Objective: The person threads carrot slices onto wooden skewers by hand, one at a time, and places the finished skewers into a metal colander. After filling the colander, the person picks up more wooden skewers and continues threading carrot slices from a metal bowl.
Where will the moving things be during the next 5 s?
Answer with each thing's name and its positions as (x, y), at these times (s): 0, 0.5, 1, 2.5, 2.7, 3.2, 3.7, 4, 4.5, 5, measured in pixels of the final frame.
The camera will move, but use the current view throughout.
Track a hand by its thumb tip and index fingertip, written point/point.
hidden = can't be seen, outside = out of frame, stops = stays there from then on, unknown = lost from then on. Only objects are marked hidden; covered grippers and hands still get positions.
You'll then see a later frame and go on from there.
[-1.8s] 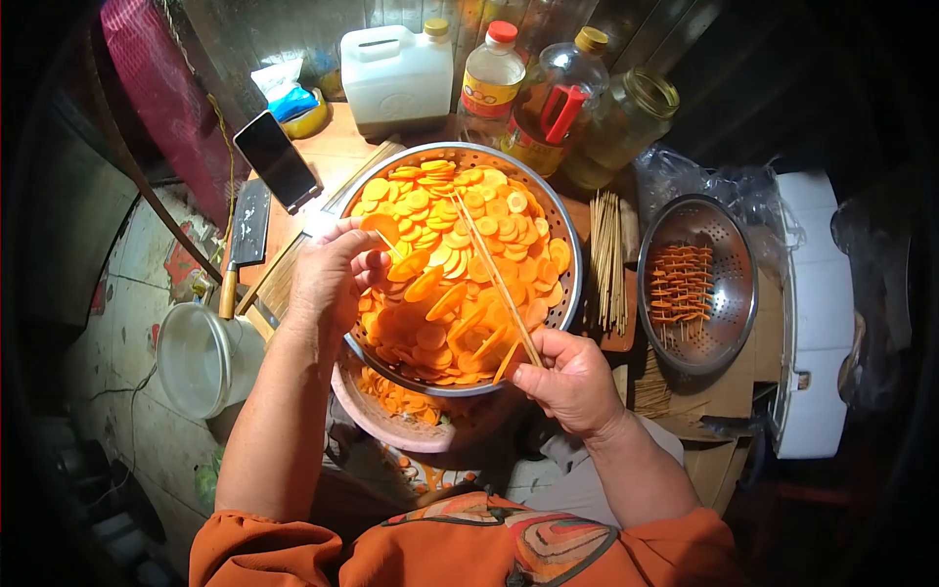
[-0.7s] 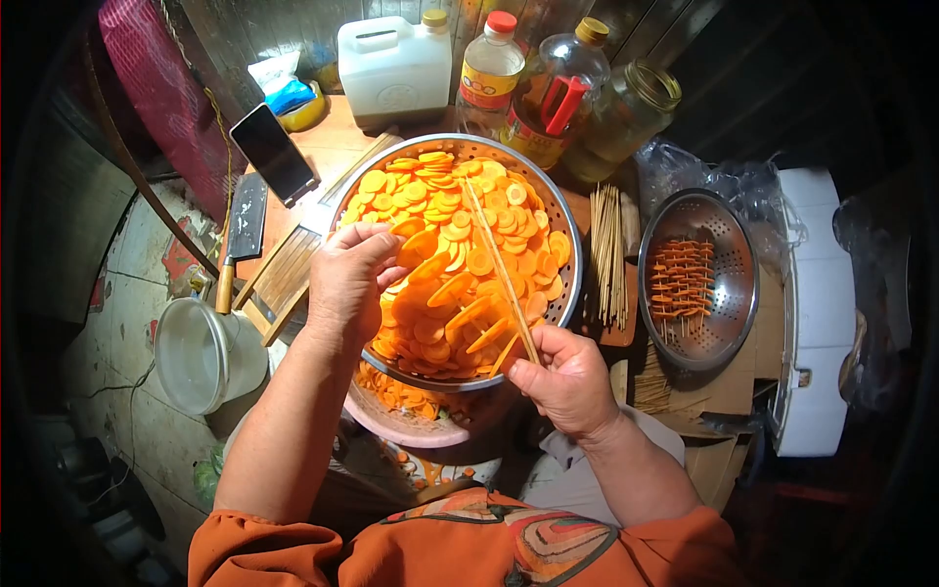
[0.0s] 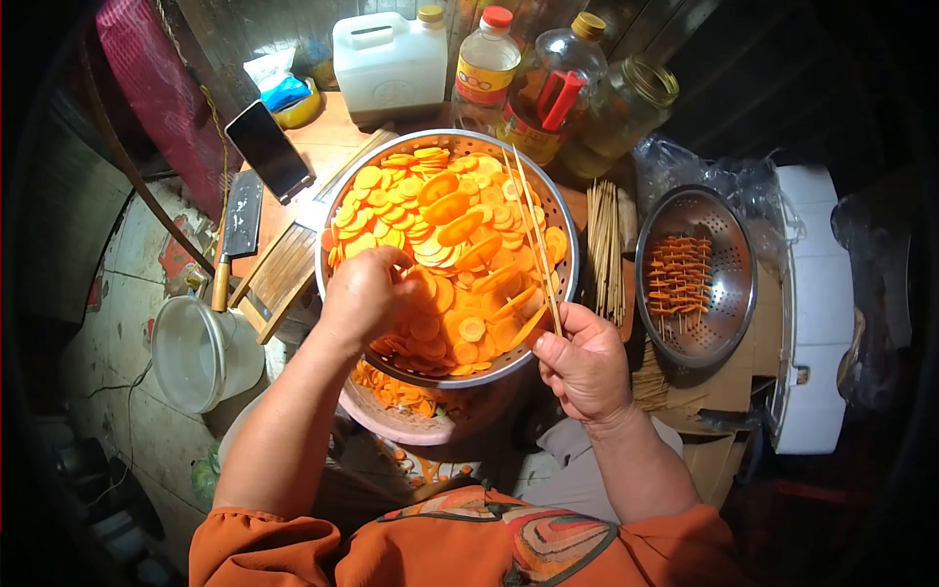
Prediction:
wooden skewer: (450, 288) (451, 291) (445, 294) (485, 267) (465, 282) (447, 288) (455, 288) (487, 261) (544, 219) (548, 223)
wooden skewer: (500, 269) (504, 270) (496, 271) (539, 248) (519, 259) (502, 266) (509, 268) (541, 248) (572, 205) (578, 194)
wooden skewer: (504, 265) (509, 266) (500, 266) (545, 245) (524, 256) (506, 262) (512, 265) (546, 245) (575, 202) (581, 193)
carrot slice: (400, 229) (399, 235) (390, 236) (437, 205) (413, 225) (392, 235) (404, 231) (437, 203) hidden hidden
carrot slice: (418, 283) (377, 213) (370, 212) hidden hidden hidden hidden hidden hidden hidden
carrot slice: hidden hidden hidden hidden (386, 219) (367, 212) (391, 217) hidden hidden hidden
left hand: (409, 280)/(399, 271) (369, 218)/(364, 209) (364, 218)/(361, 210) (448, 299)/(444, 300) (383, 221)/(380, 213) (359, 213)/(354, 205) (375, 214)/(381, 216) (362, 206)/(372, 206) (472, 299)/(475, 287) (496, 308)/(478, 300)

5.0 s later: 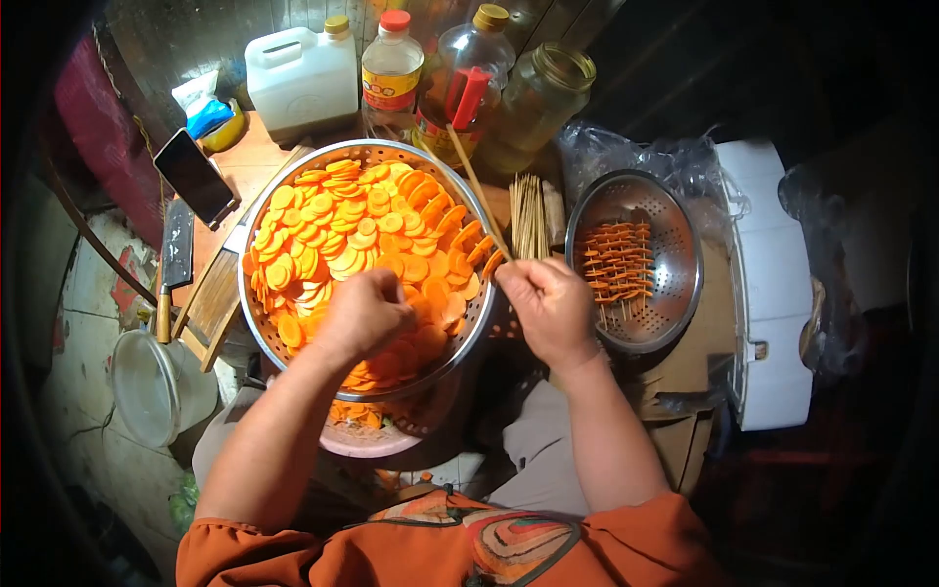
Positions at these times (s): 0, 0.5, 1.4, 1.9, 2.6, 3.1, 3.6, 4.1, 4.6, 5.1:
wooden skewer: (478, 194) (363, 295) (371, 284) (386, 268) (341, 297) (333, 297) (363, 278) (379, 263) (368, 277) (335, 298)
wooden skewer: (481, 192) (383, 294) (394, 262) (426, 243) (388, 265) (384, 264) (399, 252) (426, 242) (414, 251) (384, 271)
carrot slice: hidden (307, 235) (372, 283) (422, 307) (402, 339) (398, 342) (403, 323) (420, 307) (412, 324) (399, 343)
carrot slice: hidden hidden hidden hidden (279, 235) (258, 228) (383, 300) (399, 286) (389, 301) (371, 324)
left hand: (411, 317)/(393, 311) (297, 244)/(295, 236) (366, 289)/(362, 283) (377, 319)/(384, 295) (274, 242)/(271, 233) (254, 238)/(249, 232) (378, 314)/(371, 299) (329, 291)/(331, 276) (342, 302)/(326, 299) (256, 237)/(253, 230)
right hand: (508, 273)/(513, 273) (430, 362)/(425, 347) (424, 338)/(422, 337) (438, 329)/(434, 325) (419, 361)/(410, 349) (418, 364)/(412, 359) (419, 348)/(411, 337) (438, 332)/(429, 324) (433, 346)/(424, 338) (416, 366)/(409, 358)

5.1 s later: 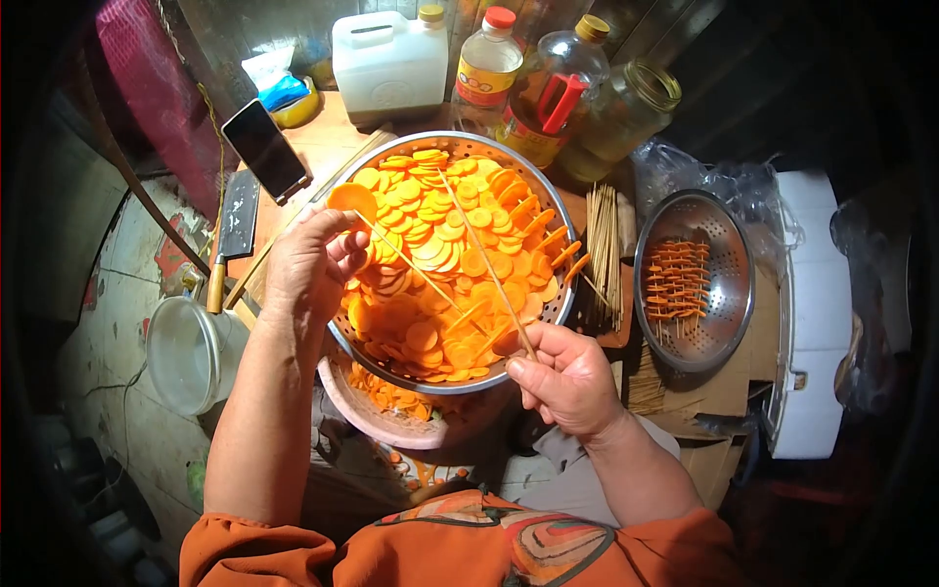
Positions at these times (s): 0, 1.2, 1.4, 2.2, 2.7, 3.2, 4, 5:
wooden skewer: (433, 286) (475, 255) (473, 261) (492, 250) (495, 251) (479, 263) (434, 290) (429, 293)
wooden skewer: (487, 264) (526, 237) (519, 241) (547, 233) (549, 233) (528, 241) (483, 263) (482, 266)
carrot slice: (494, 338) (514, 304) (508, 311) (532, 301) (535, 306) (519, 312) (489, 333) (487, 339)
carrot slice: (468, 316) (496, 281) (489, 286) (514, 274) (517, 280) (499, 286) (464, 312) (461, 320)
carrot slice: (352, 204) (478, 258) (471, 265) (496, 253) (500, 257) (480, 266) (440, 294) (437, 301)
carrot slice: hidden hidden hidden hidden (433, 268) (428, 294) (361, 221) (347, 214)
left hand: (347, 214)/(342, 207) (394, 269)/(397, 249) (402, 311)/(382, 299) (443, 276)/(434, 241) (420, 270)/(417, 266) (410, 286)/(403, 279) (355, 229)/(352, 221) (340, 221)/(337, 218)
right hand: (512, 362)/(501, 353) (532, 331)/(520, 322) (527, 336)/(515, 327) (550, 328)/(537, 316) (556, 333)/(542, 319) (540, 337)/(527, 325) (509, 355)/(499, 347) (509, 366)/(499, 359)

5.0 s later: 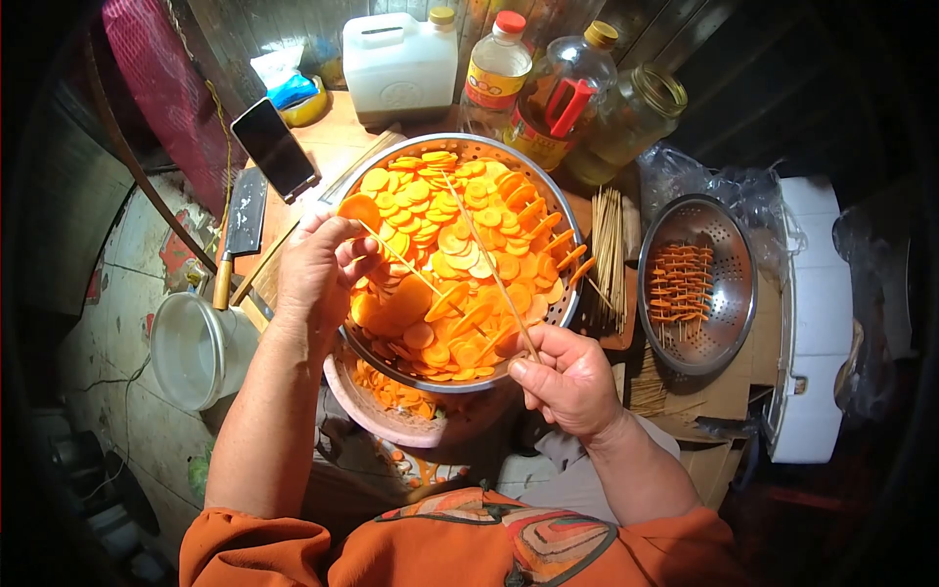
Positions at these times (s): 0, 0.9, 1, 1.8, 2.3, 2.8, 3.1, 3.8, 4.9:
wooden skewer: (439, 293) (450, 281) (456, 275) (449, 299) (437, 301) (450, 294) (467, 280) (465, 292) (451, 294)
wooden skewer: (491, 267) (497, 259) (509, 257) (493, 273) (484, 274) (494, 268) (519, 258) (519, 268) (495, 267)
carrot slice: (494, 339) (492, 332) (501, 326) (495, 340) (488, 345) (493, 338) (510, 325) (512, 338) (494, 342)
carrot slice: (469, 320) (474, 306) (481, 300) (470, 319) (464, 324) (473, 315) (488, 299) (489, 314) (472, 317)
carrot slice: (446, 301) (453, 286) (459, 278) (448, 300) (440, 305) (452, 295) (469, 278) (467, 295) (451, 295)
carrot slice: (358, 214) (436, 262) (441, 256) (429, 277) (418, 283) (434, 270) (449, 255) (446, 271) (432, 271)
carrot slice: hidden hidden hidden (377, 229) (349, 215) (418, 250) (430, 238) (428, 252) (417, 250)
left hand: (351, 220)/(348, 217) (431, 274)/(421, 261) (422, 273)/(417, 254) (376, 235)/(365, 229) (349, 224)/(348, 215) (410, 260)/(406, 249) (399, 259)/(398, 241) (398, 235)/(389, 229) (388, 235)/(381, 229)
right hand: (516, 365)/(506, 359) (512, 356)/(504, 353) (518, 350)/(509, 347) (515, 362)/(504, 359) (508, 366)/(497, 362) (511, 360)/(505, 361) (529, 348)/(517, 346) (537, 356)/(523, 352) (512, 362)/(504, 361)

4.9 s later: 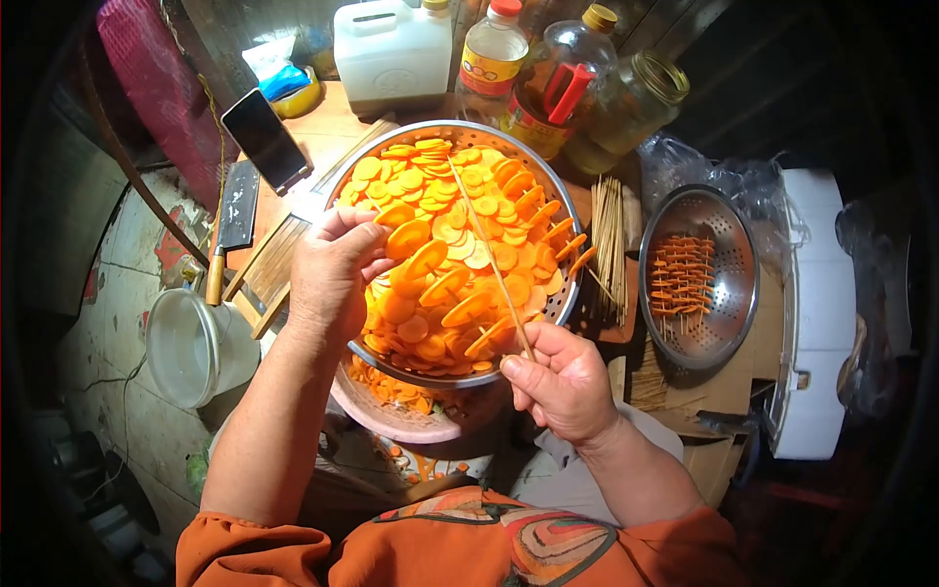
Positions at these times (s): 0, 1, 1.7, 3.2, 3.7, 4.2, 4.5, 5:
wooden skewer: (445, 285) (502, 241) (533, 238) (436, 277) (443, 272) (441, 267) (443, 271) (525, 207)
wooden skewer: (490, 257) (562, 223) (591, 223) (504, 252) (512, 257) (504, 253) (506, 253) (585, 199)
carrot slice: (490, 336) (542, 299) (567, 297) (500, 334) (500, 329) (495, 321) (497, 325) (571, 270)
carrot slice: (467, 310) (524, 269) (552, 267) (474, 310) (476, 305) (473, 300) (475, 303) (553, 241)
carrot slice: (445, 286) (504, 244) (535, 243) (448, 289) (454, 284) (450, 281) (451, 285) (537, 219)
carrot slice: (424, 261) (486, 216) (519, 214) (425, 266) (432, 261) (429, 257) (431, 259) (517, 192)
carrot slice: (408, 239) (468, 195) (500, 192) (403, 247) (412, 242) (410, 239) (415, 239) (499, 173)
carrot slice: (393, 216) (452, 175) (486, 172) (384, 229) (394, 224) (395, 222) (398, 223) (480, 152)
carrot slice: hidden hidden hidden (353, 200) (377, 206) (382, 208) (384, 207) (468, 140)
left hand: (377, 223)/(370, 218) (411, 273)/(402, 255) (457, 245)/(437, 227) (347, 207)/(341, 197) (370, 217)/(365, 213) (374, 221)/(370, 218) (375, 220)/(370, 214) (378, 222)/(374, 207)
right hand: (509, 357)/(500, 355) (567, 321)/(550, 315) (591, 322)/(577, 309) (524, 354)/(510, 340) (522, 348)/(510, 340) (517, 347)/(503, 340) (519, 349)/(506, 343) (588, 295)/(577, 297)

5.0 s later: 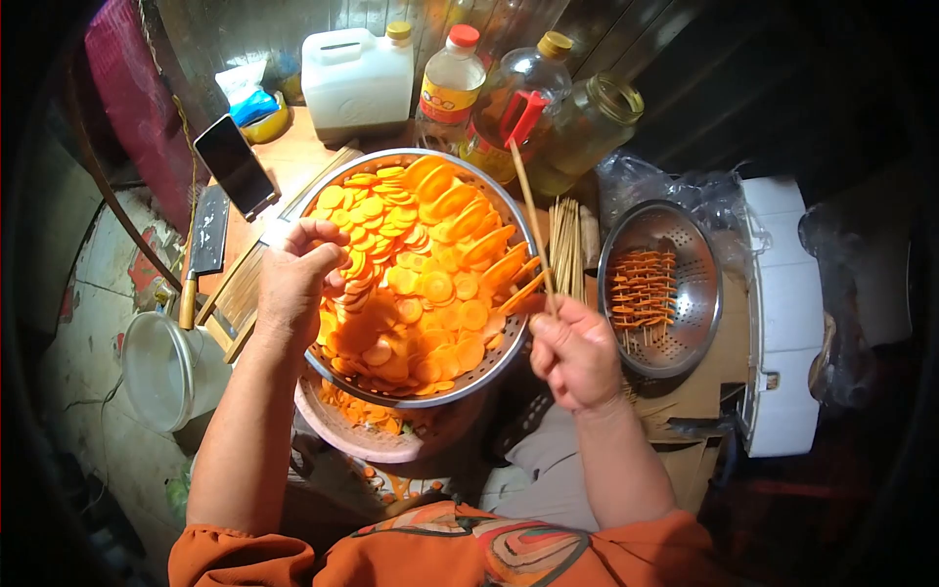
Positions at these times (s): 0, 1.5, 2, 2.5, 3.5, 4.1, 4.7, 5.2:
wooden skewer: (477, 235) (501, 228) stops
wooden skewer: (534, 225) (412, 295) (394, 310) (396, 320) (411, 288) (378, 321) (371, 313) (392, 308)
carrot slice: hidden hidden (341, 250) (337, 250) (442, 329) (421, 363) (422, 366) (431, 354)
carrot slice: hidden hidden hidden hidden hidden (337, 268) (303, 233) (368, 271)
left hand: (340, 251)/(336, 237) (374, 318)/(366, 295) (331, 258)/(333, 249) (331, 260)/(325, 252) (338, 316)/(328, 305) (337, 278)/(336, 276) (299, 243)/(294, 232) (359, 283)/(355, 273)
right hand: (539, 315)/(529, 317) (474, 350)/(467, 348) (458, 374)/(441, 375) (456, 378)/(437, 375) (459, 366)/(454, 351) (446, 395)/(437, 380) (447, 397)/(438, 382) (451, 384)/(443, 369)

